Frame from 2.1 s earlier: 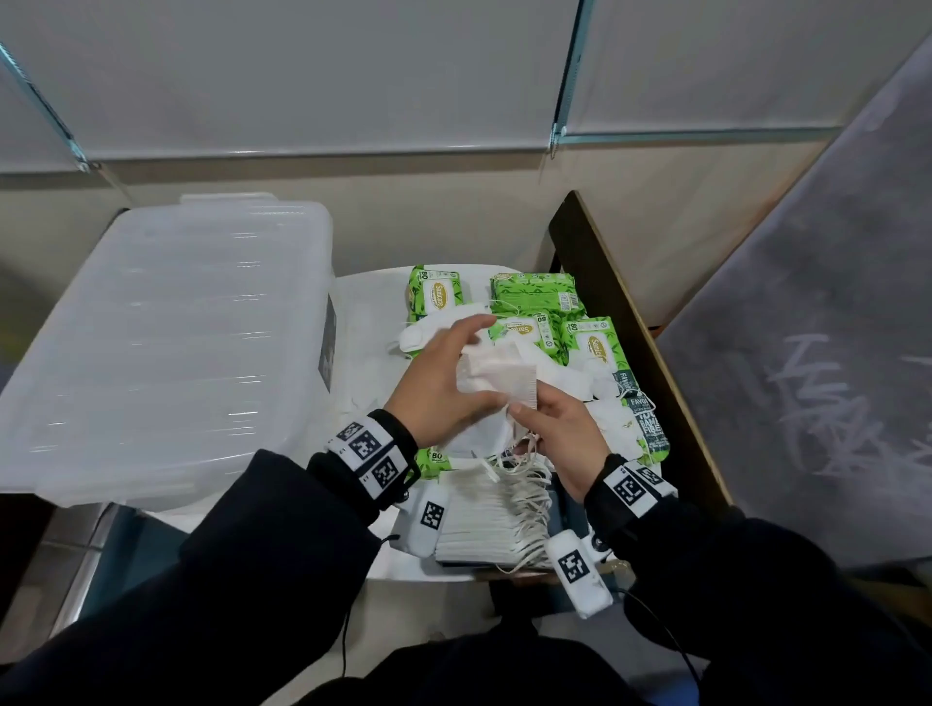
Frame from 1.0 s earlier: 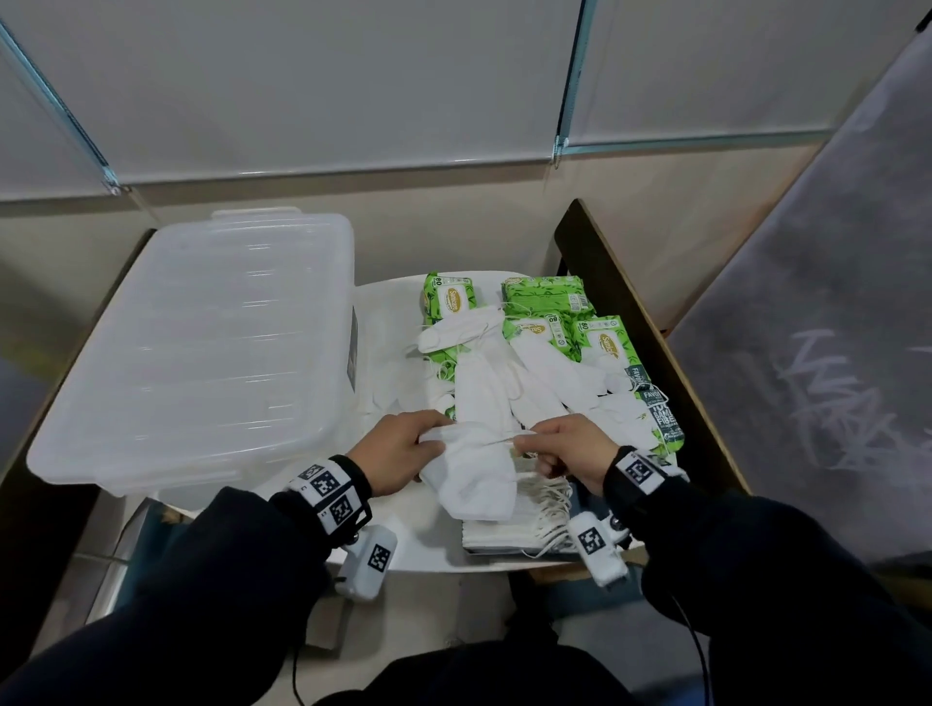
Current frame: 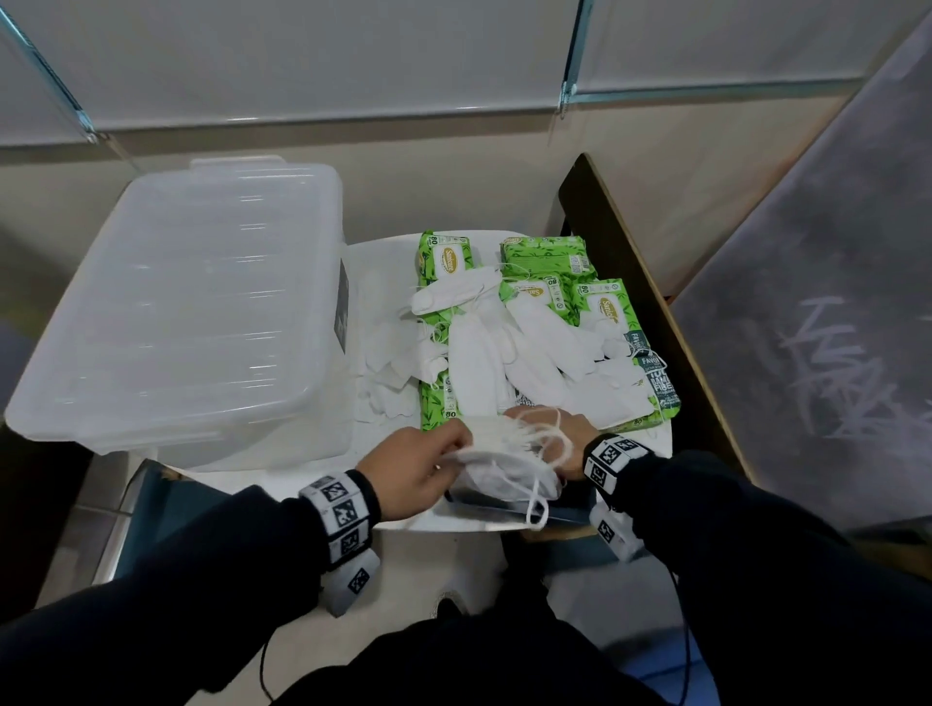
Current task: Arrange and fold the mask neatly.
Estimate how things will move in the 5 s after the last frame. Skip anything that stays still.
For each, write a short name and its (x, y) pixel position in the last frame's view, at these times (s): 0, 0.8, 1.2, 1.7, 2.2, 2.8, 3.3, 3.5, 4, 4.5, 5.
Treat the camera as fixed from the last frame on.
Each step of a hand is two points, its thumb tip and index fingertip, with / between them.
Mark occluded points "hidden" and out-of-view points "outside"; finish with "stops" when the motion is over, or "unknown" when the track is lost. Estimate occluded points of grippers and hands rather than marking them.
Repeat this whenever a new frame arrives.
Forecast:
small bunch of white masks: (502, 472) (485, 495) hidden hidden hidden hidden hidden hidden hidden hidden hidden
thick stack of white masks: (507, 444) (493, 455) (498, 465) (495, 463) (503, 466) (502, 462) (516, 463) (515, 464) (504, 466) stops
white folded mask: (550, 335) (550, 335) (550, 335) (550, 335) (550, 335) (550, 335) (550, 335) (550, 335) (550, 335) (543, 322) (561, 299)
left hand: (454, 466)/(463, 449) (464, 498)/(455, 494) (447, 484)/(447, 479) (449, 473)/(442, 487) (469, 483)/(460, 486) (465, 431)/(452, 466) (523, 504)/(502, 406) (508, 515)/(497, 414) (478, 406)/(461, 382) (489, 383)/(468, 342) (449, 355)/(422, 340)
right hand: (536, 461)/(511, 428) (498, 518)/(511, 490) (540, 485)/(556, 487) (519, 428)/(510, 452) (528, 428)/(523, 448) (530, 419)/(521, 434) (545, 407)/(516, 429) (549, 403)/(514, 426) (559, 405)/(550, 426) (558, 350)/(570, 333) (571, 318)/(569, 311)

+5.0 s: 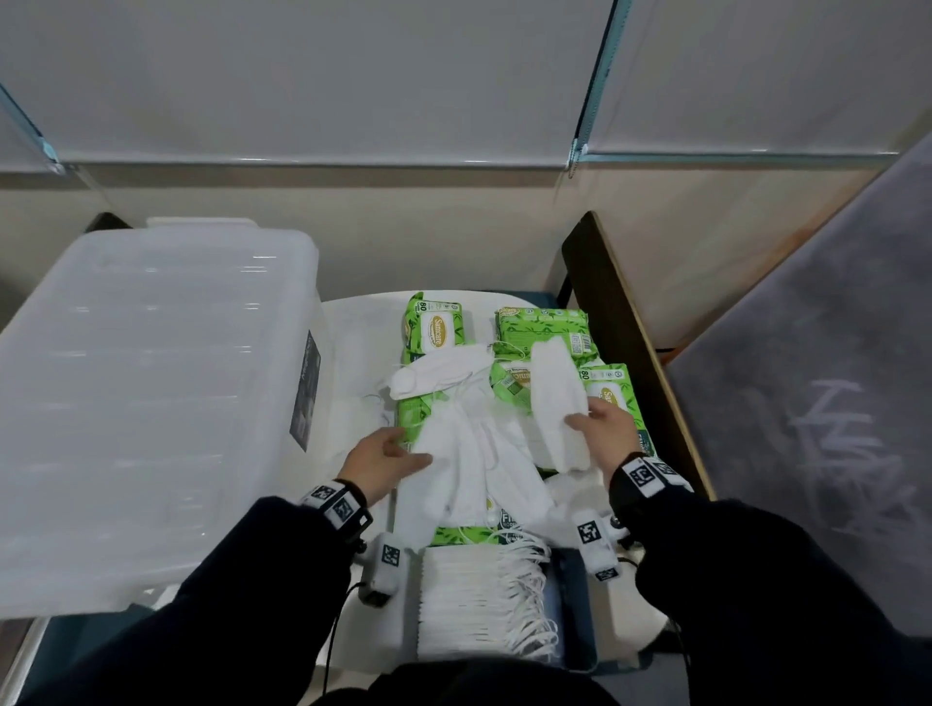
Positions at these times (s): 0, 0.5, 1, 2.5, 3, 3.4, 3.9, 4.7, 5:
white folded mask: (558, 400) (573, 441) (565, 436) (447, 398) (499, 397) (492, 468) (494, 471) hidden hidden
white folded mask: hidden hidden (403, 388) hidden (407, 420) (396, 420) (407, 423) (455, 387) (485, 401)
left hand: (426, 457)/(399, 430) (389, 477)/(366, 438) (418, 429)/(408, 403) (434, 415)/(397, 376) (383, 439)/(387, 449) (365, 416)/(356, 418) (383, 433)/(348, 416) (459, 399)/(453, 390) (458, 420)/(484, 392)
right hand: (568, 423)/(566, 414) (578, 453)/(576, 450) (561, 458)/(565, 438) (448, 453)/(449, 390) (524, 397)/(516, 397) (507, 436)/(507, 451) (518, 435)/(535, 411) (553, 442)/(568, 429) (558, 421)/(550, 421)

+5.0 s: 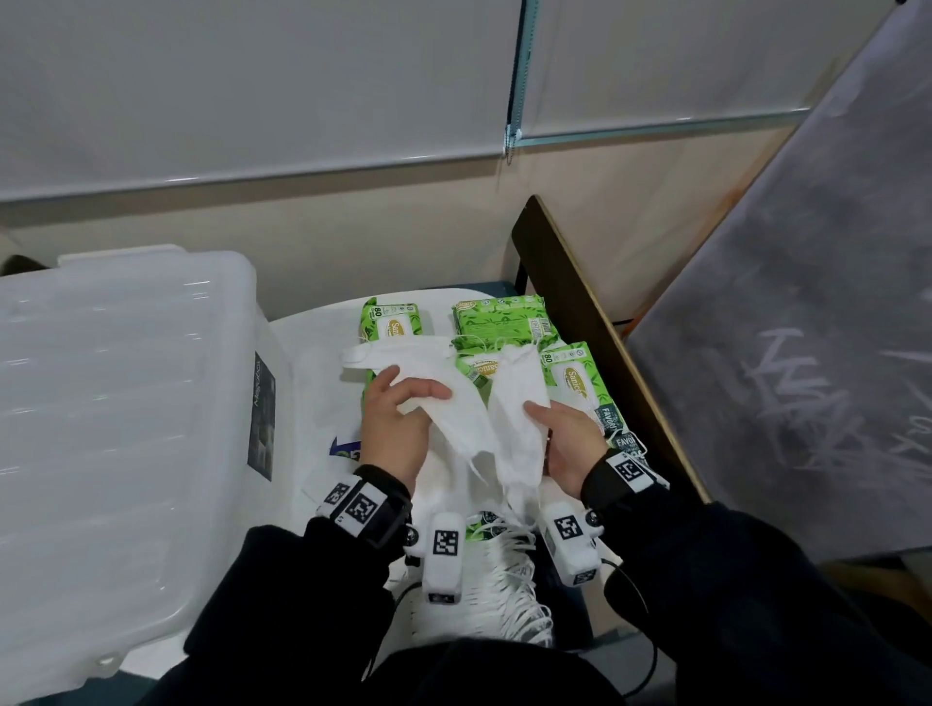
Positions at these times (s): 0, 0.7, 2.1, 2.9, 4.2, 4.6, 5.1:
white folded mask: (449, 400) (452, 419) (593, 453) (542, 452) (466, 491) (466, 491) hidden
white folded mask: (518, 419) (524, 422) (617, 467) (554, 460) (466, 496) (466, 496) hidden
left hand: (424, 424)/(445, 392) (450, 423)/(410, 384) (597, 464)/(542, 383) (408, 433)/(423, 422) (378, 482)/(364, 482) (440, 431)/(437, 427) (534, 419)/(536, 405)
right hand: (524, 409)/(517, 410) (523, 424)/(515, 412) (601, 463)/(599, 454) (593, 465)/(595, 461) (546, 434)/(557, 414) (572, 415)/(571, 409) (569, 401)/(565, 399)

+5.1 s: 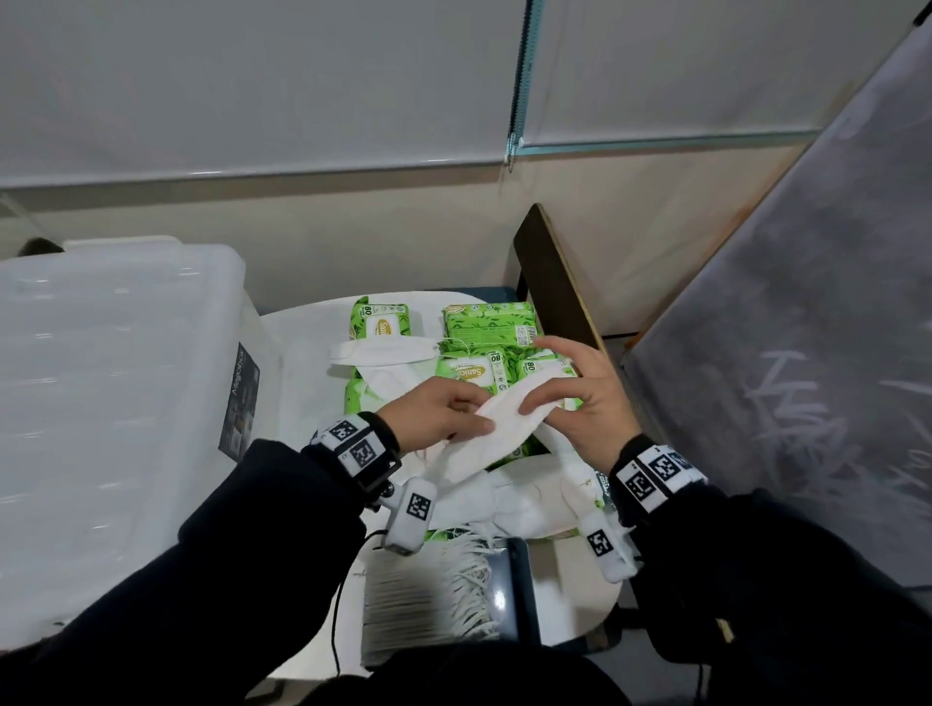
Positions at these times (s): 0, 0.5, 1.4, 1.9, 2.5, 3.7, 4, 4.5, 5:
white folded mask: (498, 426) (424, 401) (426, 485) (439, 498) stops
white folded mask: (536, 495) (536, 495) (536, 495) (536, 495) (542, 494) (472, 371) (471, 367) (539, 425) (462, 444)
white folded mask: hidden hidden hidden hidden hidden (597, 397) (592, 364) (553, 424) (471, 440)
left hand: (494, 424)/(499, 411) (433, 429)/(432, 407) (370, 498)/(357, 497) (341, 480)/(339, 461) (521, 452)/(529, 444) (473, 373)/(462, 384) (469, 365)/(462, 382) (539, 468)/(528, 455) (454, 454)/(451, 421)
right hand: (531, 409)/(523, 407) (452, 452)/(450, 432) (529, 496)/(537, 496) (587, 476)/(596, 460) (594, 500)/(592, 456) (641, 365)/(633, 356) (649, 339)/(648, 333) (569, 402)/(556, 395) (525, 396)/(518, 410)

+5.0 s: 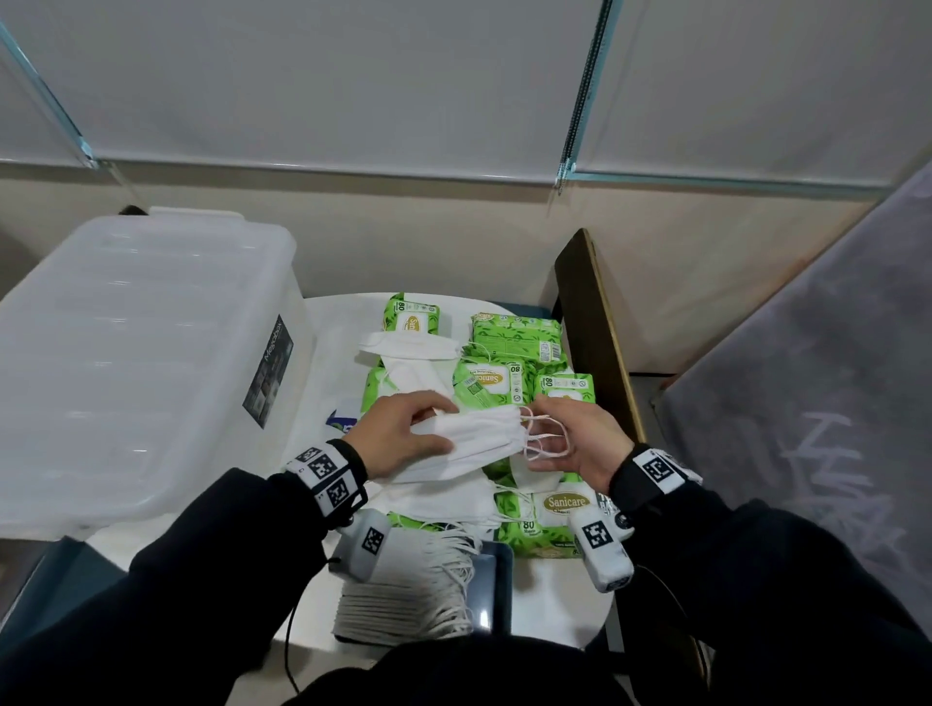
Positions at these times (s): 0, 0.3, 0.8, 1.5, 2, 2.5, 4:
white folded mask: (463, 440) (440, 431) (437, 455) (430, 488) (434, 495) (461, 469) (441, 493)
white folded mask: (472, 437) (441, 429) (433, 452) (427, 485) hidden hidden hidden
left hand: (452, 446)/(455, 415) (416, 436)/(406, 430) (347, 417)/(346, 420) (317, 452)/(317, 446) (320, 474)/(324, 465) (458, 498)/(471, 415) (388, 488)/(394, 469)
right hand: (531, 402)/(522, 416) (494, 408)/(492, 414) (523, 453)/(538, 455) (514, 498)/(519, 501) (516, 491)/(520, 493) (471, 408)/(471, 408) (492, 449)/(495, 465)

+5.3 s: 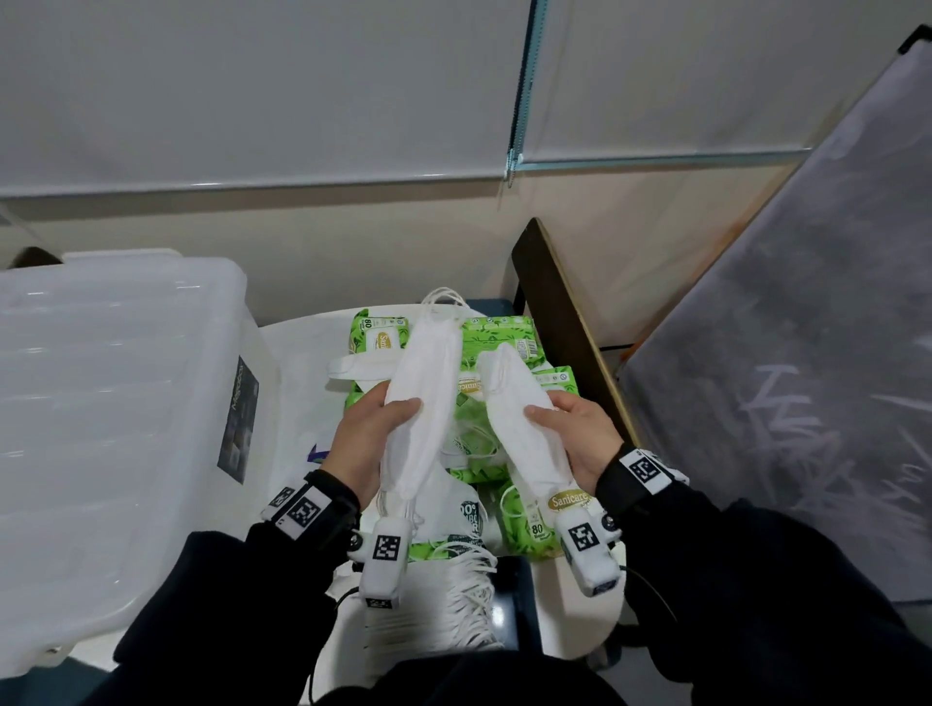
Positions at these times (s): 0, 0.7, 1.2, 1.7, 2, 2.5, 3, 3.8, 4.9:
white folded mask: (419, 405) (527, 477) (505, 497) (481, 486) (498, 451) (505, 412) (505, 432) (496, 452) (544, 488)
white folded mask: (524, 415) (541, 451) hidden hidden hidden hidden hidden hidden hidden
white folded mask: hidden hidden hidden hidden hidden hidden hidden (340, 480) (555, 445)
left hand: (416, 405)/(421, 388) (502, 477)/(508, 459) (481, 507)/(479, 487) (461, 491)/(456, 471) (474, 515)/(471, 465) (467, 465)/(450, 427) (456, 494)/(458, 484) (312, 480)/(288, 493) (523, 444)/(528, 436)
right hand: (526, 414)/(524, 404) (554, 461)/(546, 447) (549, 453)/(574, 449) (549, 401)/(576, 407) (527, 322)/(552, 336) (505, 295)/(527, 320) (513, 329)/(534, 347) (549, 372)/(570, 386) (612, 451)/(617, 461)

